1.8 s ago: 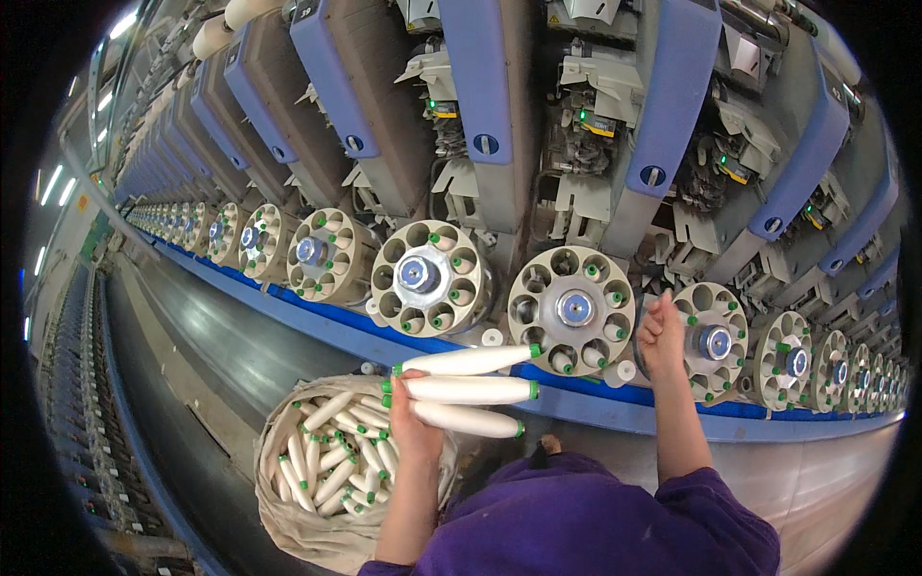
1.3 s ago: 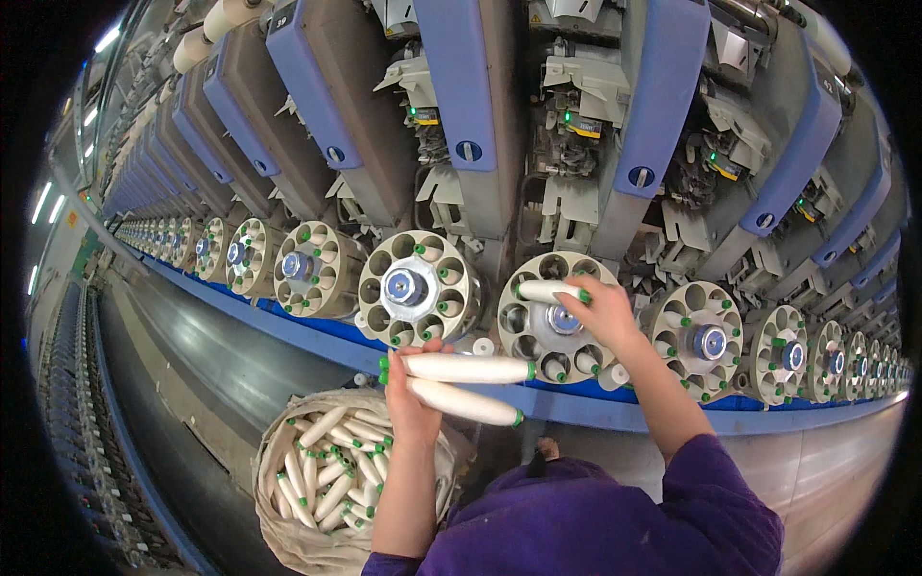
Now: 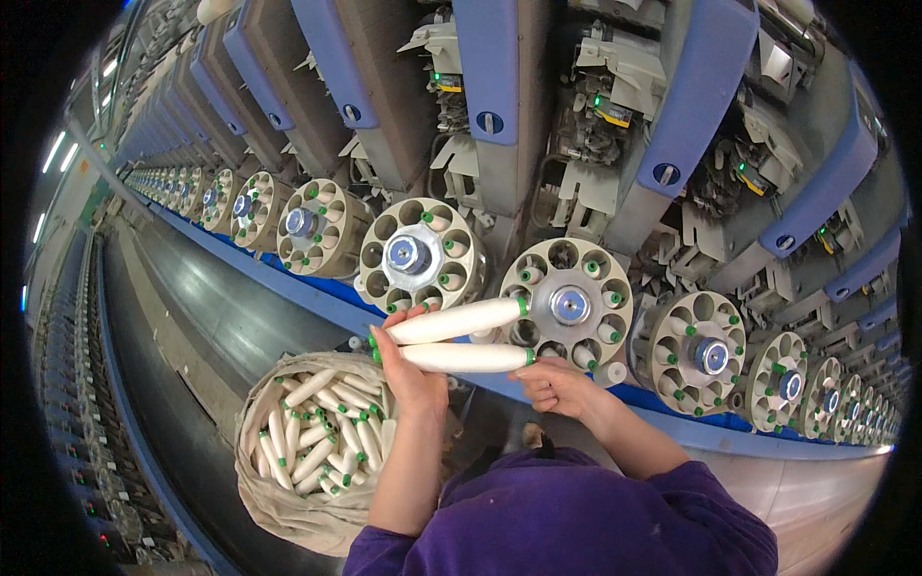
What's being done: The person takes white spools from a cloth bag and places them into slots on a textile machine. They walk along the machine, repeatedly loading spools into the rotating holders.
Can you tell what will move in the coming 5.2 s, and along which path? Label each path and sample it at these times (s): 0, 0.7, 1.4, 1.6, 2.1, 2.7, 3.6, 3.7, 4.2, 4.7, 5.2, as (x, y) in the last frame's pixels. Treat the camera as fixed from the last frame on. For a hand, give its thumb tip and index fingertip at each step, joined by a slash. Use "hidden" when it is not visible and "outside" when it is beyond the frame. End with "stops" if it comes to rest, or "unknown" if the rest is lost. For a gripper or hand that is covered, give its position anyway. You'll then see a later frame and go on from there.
bunch of white yarn spools: (455, 338) (476, 337) (516, 313) (520, 320) (520, 320) (520, 320) hidden hidden hidden hidden hidden
bunch of white yarn spools: hidden hidden hidden hidden hidden hidden (319, 457) (317, 463) (311, 481) (292, 379) (269, 262)
cloth bag of spools: (329, 449) (329, 449) (329, 449) (329, 449) (329, 449) (329, 449) (329, 449) (326, 445) (265, 396) stops
left hand: (369, 331)/(402, 314) (389, 317)/(422, 304) (526, 299)/(506, 284) (568, 322)/(572, 314) (480, 326)/(471, 312) (505, 417)/(492, 408) (316, 496)/(314, 476) (315, 493)/(311, 469) (263, 480)/(271, 480) (245, 348)/(266, 351) (222, 267)/(240, 256)
right hand: (519, 374)/(523, 377) (554, 337)/(539, 343) (597, 340)/(600, 358) (606, 292)/(601, 307) (575, 305)/(576, 299) (531, 287)/(527, 273) (345, 445)/(336, 427) (341, 462)/(324, 428) (337, 466)/(349, 457) (320, 375)/(328, 374) (438, 211)/(446, 234)

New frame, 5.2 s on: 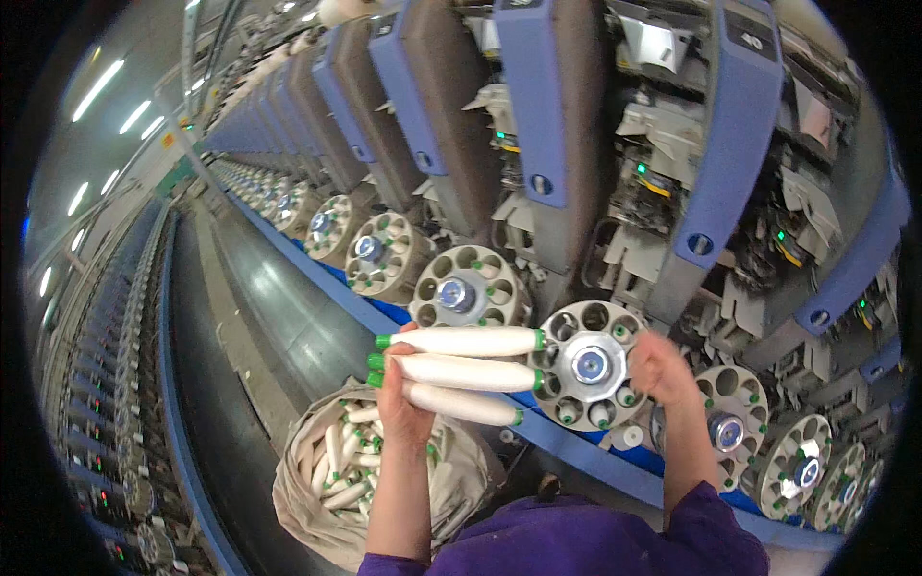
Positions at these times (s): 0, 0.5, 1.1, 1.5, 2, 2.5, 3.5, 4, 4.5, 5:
bunch of white yarn spools: (461, 373) (497, 359) (486, 357) (527, 370) (487, 377) (533, 375) hidden hidden hidden hidden
bunch of white yarn spools: hidden hidden hidden hidden hidden hidden (319, 426) (318, 427) (380, 420) (311, 392)
left hand: (386, 363)/(409, 350) (422, 335)/(448, 330) (431, 330)/(453, 328) (519, 346)/(522, 316) (429, 344)/(435, 337) (546, 355)/(544, 357) (314, 445)/(314, 447) (319, 444)/(320, 446) (354, 425)/(358, 403) (278, 400)/(297, 391)
right hand: (643, 334)/(648, 361) (581, 354)/(576, 364) (607, 361)/(599, 370) (603, 340)/(585, 359) (574, 361)/(567, 384) (575, 407)/(571, 424) (384, 424)/(397, 408) (377, 419)/(390, 411) (389, 419)/(400, 423) (306, 378)/(303, 370)

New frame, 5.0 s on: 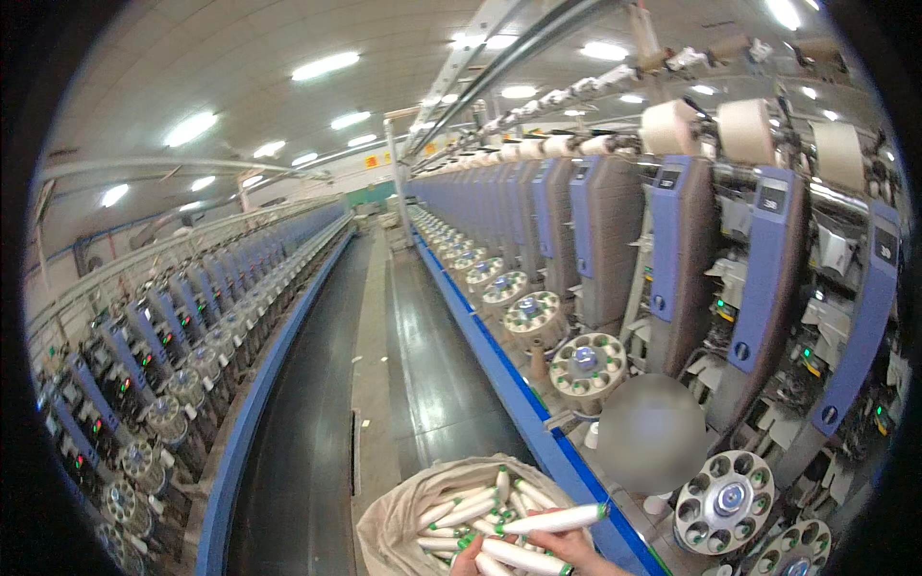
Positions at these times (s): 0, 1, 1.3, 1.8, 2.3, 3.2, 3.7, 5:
bunch of white yarn spools: (530, 544) (254, 528) (232, 477) (224, 402) (248, 356) (283, 286) (293, 269) (329, 245)
left hand: (478, 534)/(503, 532) (227, 525)/(240, 523) (211, 473)/(222, 472) (212, 398)/(219, 397) (239, 352)/(246, 352) (274, 285)/(279, 284) (287, 269)/(289, 269) (322, 245)/(325, 244)
right hand: (537, 530)/(532, 518) (278, 495)/(285, 515) (254, 454)/(266, 463) (271, 405)/(276, 413) (257, 357)/(257, 364) (311, 279)/(309, 281) (303, 265)/(303, 267) (336, 242)/(336, 243)

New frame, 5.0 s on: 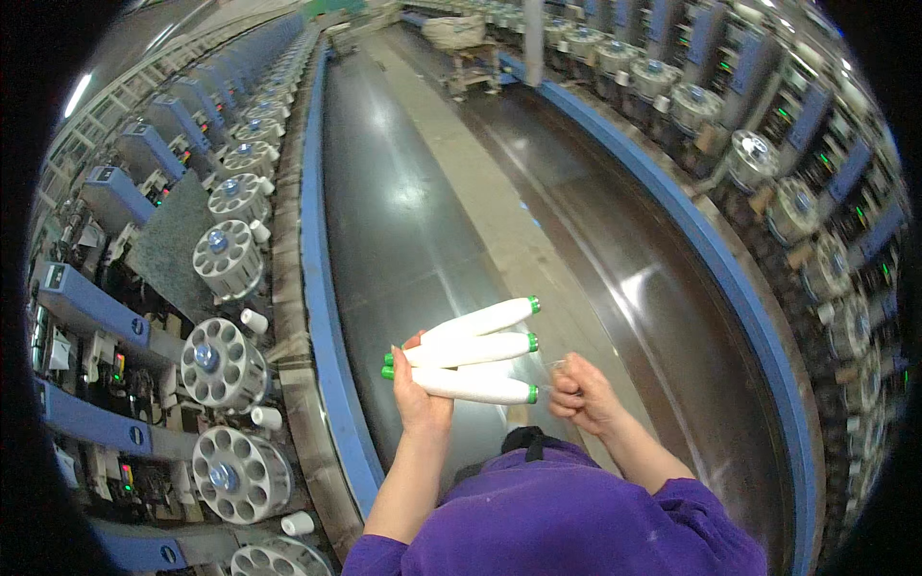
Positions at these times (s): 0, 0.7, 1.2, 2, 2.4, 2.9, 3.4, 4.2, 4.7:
bunch of white yarn spools: (470, 351) (396, 100) (378, 63) (377, 35) (392, 27) (393, 20) (413, 9) (414, 2) outside
left hand: (390, 350)/(417, 339) (367, 97)/(381, 95) (356, 65)/(365, 63) (371, 33)/(372, 35) (390, 26)/(390, 26) (388, 19)/(389, 21) (411, 8)/(412, 9) (413, 1)/(413, 2) outside
right hand: (570, 362)/(573, 372) (546, 107)/(543, 114) (416, 48)/(417, 55) (403, 27)/(405, 30) (414, 16)/(413, 17) (408, 15)/(408, 16) (418, 13)/(418, 15) (421, 6)/(422, 8) outside

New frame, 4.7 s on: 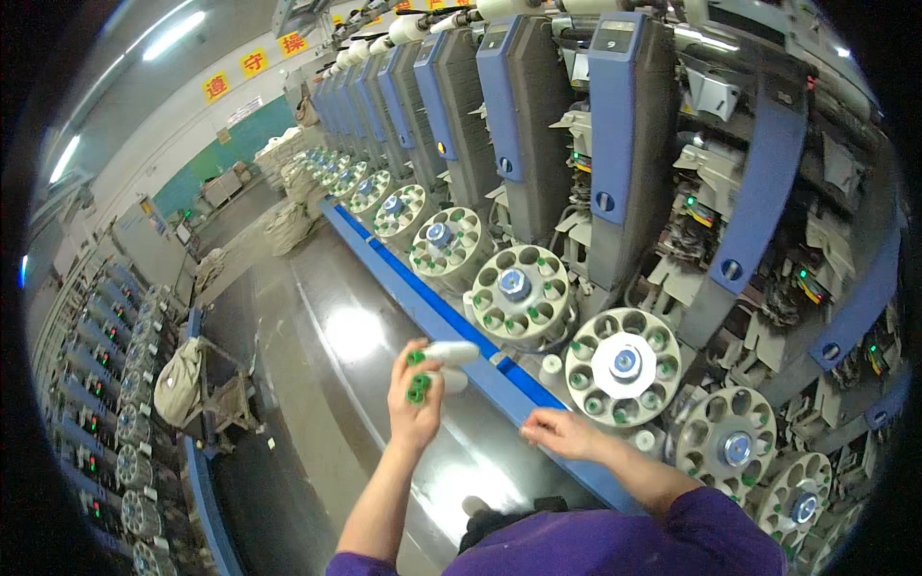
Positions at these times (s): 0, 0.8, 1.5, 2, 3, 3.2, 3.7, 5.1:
bunch of white yarn spools: (439, 369) (409, 211) hidden hidden hidden hidden hidden hidden
left hand: (438, 378)/(436, 365) (418, 200)/(416, 205) (470, 272)/(479, 267) (422, 101)/(421, 96) (435, 16)/(439, 15) (443, 18)/(446, 15) (446, 10)/(448, 10) (447, 19)/(447, 20)
right hand: (528, 434)/(530, 434) (456, 272)/(460, 273) (504, 249)/(507, 256) (450, 161)/(458, 171) (450, 0)/outside outside outside (447, 4)/(445, 2)

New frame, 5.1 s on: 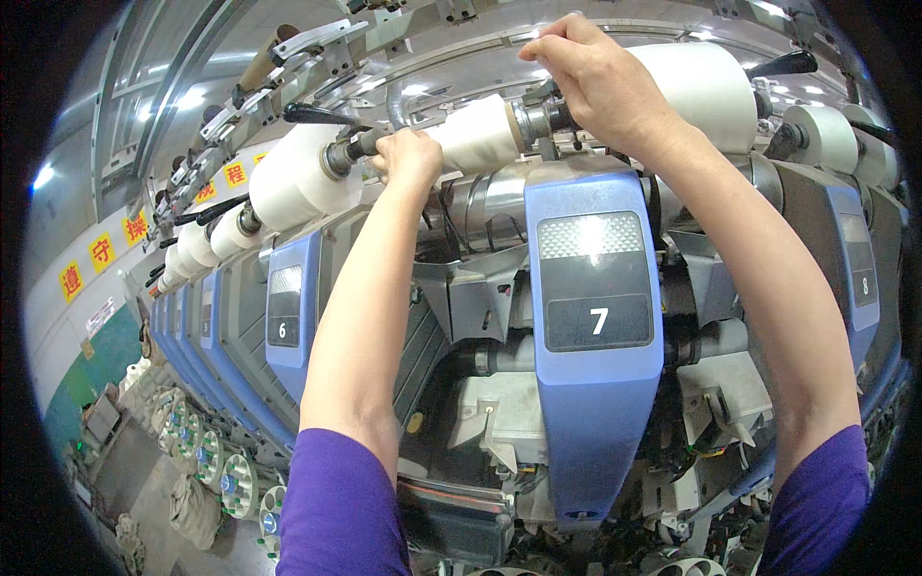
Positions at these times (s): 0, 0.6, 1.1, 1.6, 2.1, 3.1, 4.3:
left hand: (423, 137)/(411, 142) (143, 319)/(170, 352) outside outside outside unknown
right hand: (551, 61)/(532, 54) (557, 68)/(536, 59) (619, 544)/(616, 521) outside outside outside unknown

